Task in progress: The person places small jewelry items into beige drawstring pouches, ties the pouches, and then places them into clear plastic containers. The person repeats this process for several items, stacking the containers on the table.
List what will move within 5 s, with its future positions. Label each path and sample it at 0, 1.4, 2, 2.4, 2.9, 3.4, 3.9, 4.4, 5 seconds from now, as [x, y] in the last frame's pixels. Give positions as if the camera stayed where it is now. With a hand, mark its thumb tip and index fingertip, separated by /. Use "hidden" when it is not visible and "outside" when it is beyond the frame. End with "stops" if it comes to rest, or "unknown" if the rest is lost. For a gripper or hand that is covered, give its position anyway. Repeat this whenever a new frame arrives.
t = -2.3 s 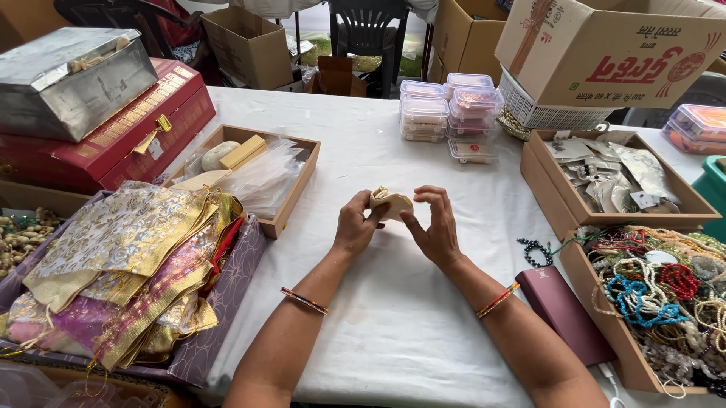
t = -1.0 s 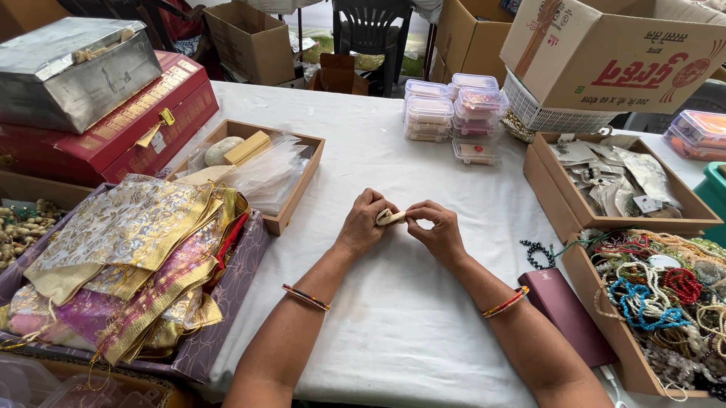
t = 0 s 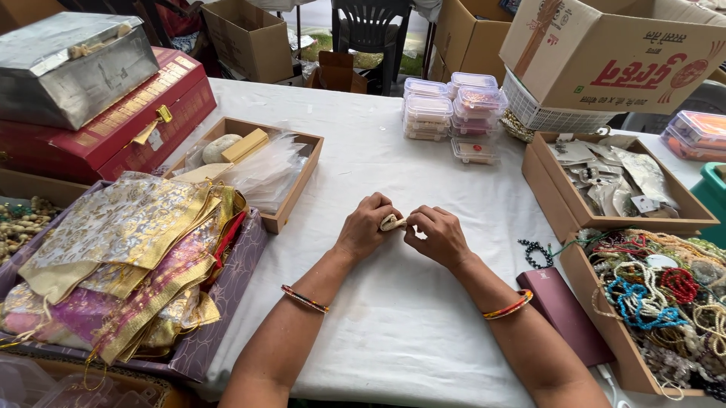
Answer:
beige drawstring pouch: [392, 223] [396, 214] [409, 215] [399, 215] [397, 228] [403, 229] [403, 225] [407, 222] [403, 216]
left hand: [394, 226]/[397, 218] [395, 210]/[388, 201] [404, 225]/[394, 198] [396, 223]/[393, 207] [393, 240]/[390, 224] [397, 217]/[388, 217] [397, 211]/[383, 209] [402, 220]/[395, 197] [401, 221]/[393, 213]
right hand: [407, 229]/[409, 226] [399, 222]/[412, 199] [422, 204]/[424, 200] [405, 222]/[409, 211] [401, 236]/[403, 223] [405, 222]/[409, 225] [408, 216]/[418, 215] [405, 230]/[407, 200] [404, 229]/[402, 202]

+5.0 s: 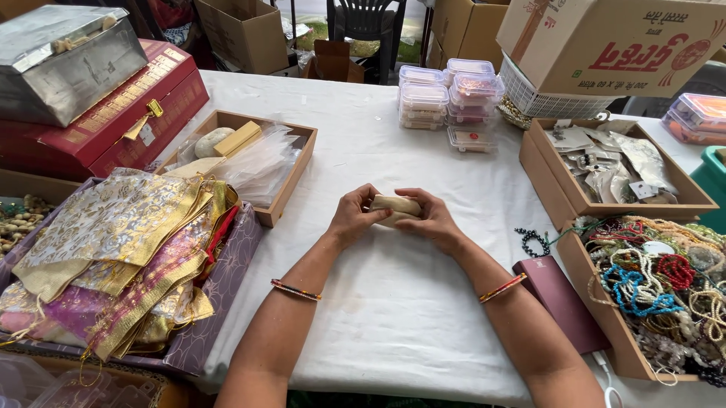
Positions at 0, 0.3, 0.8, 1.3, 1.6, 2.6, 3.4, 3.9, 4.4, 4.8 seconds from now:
beige drawstring pouch: [395, 209] [399, 207] [402, 214] [386, 217] [387, 217] [435, 189] [383, 217] [391, 217] [391, 216] [398, 220]
clear plastic container with clip lid: hidden hidden hidden hidden outside [379, 205] [390, 214] [393, 211] [393, 208] [397, 215]
left hand: [393, 213]/[385, 206] [395, 204]/[384, 202] [372, 257]/[362, 224] outside outside [401, 232]/[394, 207] [388, 243]/[382, 203] [386, 240]/[379, 231] [387, 229]/[385, 222] [390, 240]/[383, 225]
right hand: [396, 222]/[394, 194] [395, 216]/[391, 201] [403, 221]/[399, 209] [389, 221]/[386, 206] [389, 222]/[387, 208] [432, 197]/[444, 187] [395, 229]/[393, 219] [388, 245]/[390, 232] [391, 238]/[394, 224] [394, 238]/[425, 182]

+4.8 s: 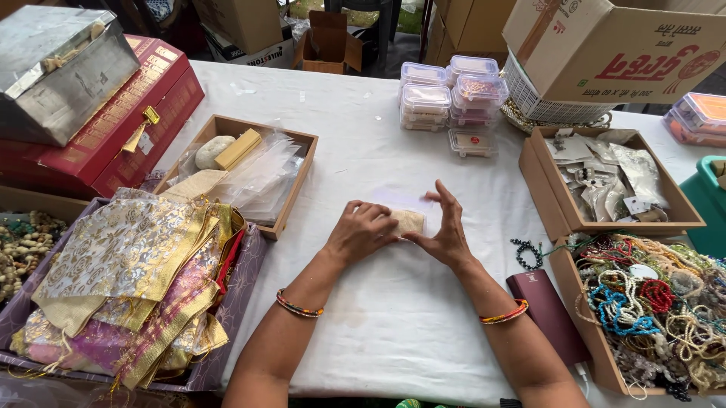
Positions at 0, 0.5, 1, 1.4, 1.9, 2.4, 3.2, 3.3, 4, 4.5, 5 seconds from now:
clear plastic container with clip lid: [405, 215] [401, 218] [404, 216] [404, 218] [405, 220] [402, 213] [403, 204] [428, 174] [476, 62] [423, 66] [418, 71]
left hand: [397, 241]/[391, 224] [393, 227]/[388, 207] [398, 226]/[389, 204] [394, 230]/[393, 204] [394, 230]/[396, 201] [391, 224]/[388, 192] [392, 223]/[382, 185] [394, 228]/[380, 182] [392, 228]/[386, 206] stops
right hand: [402, 238]/[435, 184] [404, 241]/[413, 197] [411, 231]/[429, 186] [409, 233]/[428, 185] [410, 235]/[429, 183] [411, 228]/[416, 205] [421, 209]/[421, 181] [439, 185]/[440, 160] [486, 83]/[495, 64] [439, 64]/[439, 60] [421, 76]/[429, 63]

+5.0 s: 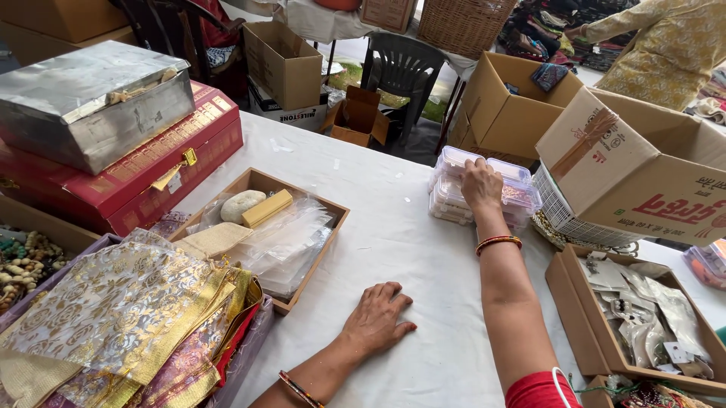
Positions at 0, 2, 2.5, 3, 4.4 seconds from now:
clear plastic container with clip lid: [459, 172] [479, 183] stops
white card with earrings: hidden hidden hidden [613, 254] [413, 277]
right hand: [459, 175]/[468, 165] [649, 309]/[673, 290] [599, 286]/[575, 273] [616, 249]/[618, 243] [438, 330]/[439, 300]

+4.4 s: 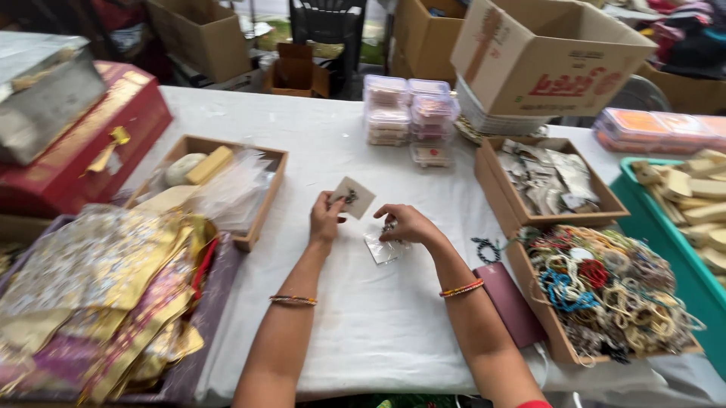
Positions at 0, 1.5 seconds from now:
white jewelry card in clear wrapper: [385, 245] [380, 195]
left hand: [343, 198]/[343, 198] [351, 204]/[330, 177]
right hand: [382, 234]/[379, 211] [382, 205]/[385, 193]

